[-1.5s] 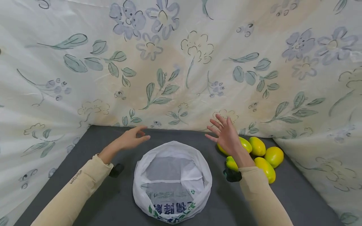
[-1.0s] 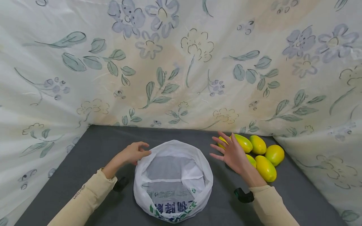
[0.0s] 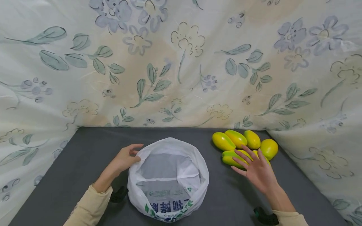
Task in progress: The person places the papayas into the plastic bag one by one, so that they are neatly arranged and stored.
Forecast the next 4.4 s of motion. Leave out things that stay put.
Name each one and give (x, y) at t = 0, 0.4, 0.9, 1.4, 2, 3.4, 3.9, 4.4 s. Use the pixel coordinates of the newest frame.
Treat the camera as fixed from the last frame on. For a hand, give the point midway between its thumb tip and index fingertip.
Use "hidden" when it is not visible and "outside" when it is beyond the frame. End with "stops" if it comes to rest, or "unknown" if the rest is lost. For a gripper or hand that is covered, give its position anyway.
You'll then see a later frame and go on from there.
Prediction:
yellow-green papaya: (260, 161) (260, 161) (260, 161) (260, 161) (258, 163) (259, 156) (249, 148) (232, 144)
right hand: (251, 148) (273, 152) (289, 159) (280, 161) (270, 159) (267, 154) (258, 146) (241, 142)

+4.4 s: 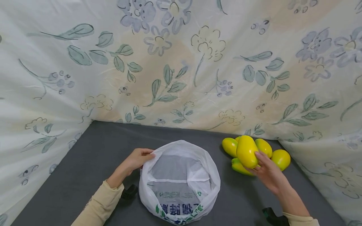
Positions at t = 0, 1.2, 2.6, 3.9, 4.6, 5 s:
yellow-green papaya: (247, 152) (204, 151) (177, 161) (173, 164) stops
left hand: (156, 154) (159, 156) (163, 158) stops
right hand: (255, 150) (210, 148) (183, 157) (196, 155) (215, 148) (225, 146)

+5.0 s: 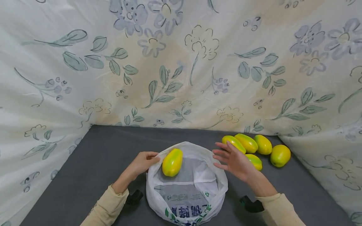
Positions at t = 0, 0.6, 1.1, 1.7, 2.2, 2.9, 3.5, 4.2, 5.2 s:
right hand: (222, 143) (236, 144) (251, 146) (265, 150) (272, 153) (276, 160) (266, 156) (260, 155) (258, 158)

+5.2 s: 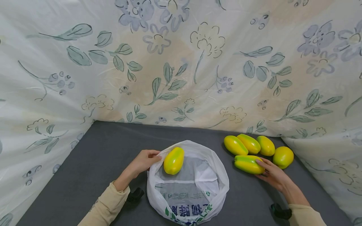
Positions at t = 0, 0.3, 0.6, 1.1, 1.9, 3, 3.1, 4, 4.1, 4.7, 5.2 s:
yellow-green papaya: (250, 164) (253, 167) (253, 167) (247, 163) (233, 162) (206, 167) (203, 171) (179, 188) (179, 188) (178, 194) (179, 195)
right hand: (261, 159) (263, 161) (262, 162) (255, 157) (240, 157) (213, 162) (210, 164) (185, 180) (184, 181) (182, 187) (182, 185)

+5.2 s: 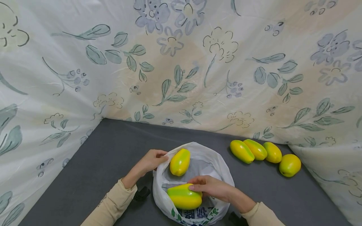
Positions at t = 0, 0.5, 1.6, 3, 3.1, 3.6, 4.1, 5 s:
yellow-green papaya: (185, 196) (186, 198) (179, 190) (175, 192) stops
right hand: (189, 186) (189, 190) (184, 184) (202, 172) (206, 170) (228, 159) (248, 157) (261, 158)

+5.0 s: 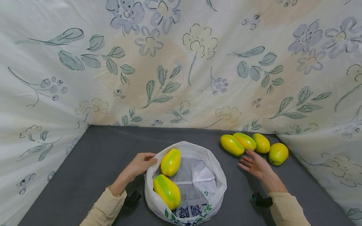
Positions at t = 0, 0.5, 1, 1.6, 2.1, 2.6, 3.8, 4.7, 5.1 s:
yellow-green papaya: (232, 145) (232, 145) (231, 145) (232, 146) (234, 149) (235, 151) (224, 148) (206, 169) (200, 180)
right hand: (250, 150) (247, 149) (241, 148) (241, 149) (243, 151) (245, 153) (235, 147) (216, 163) (210, 171)

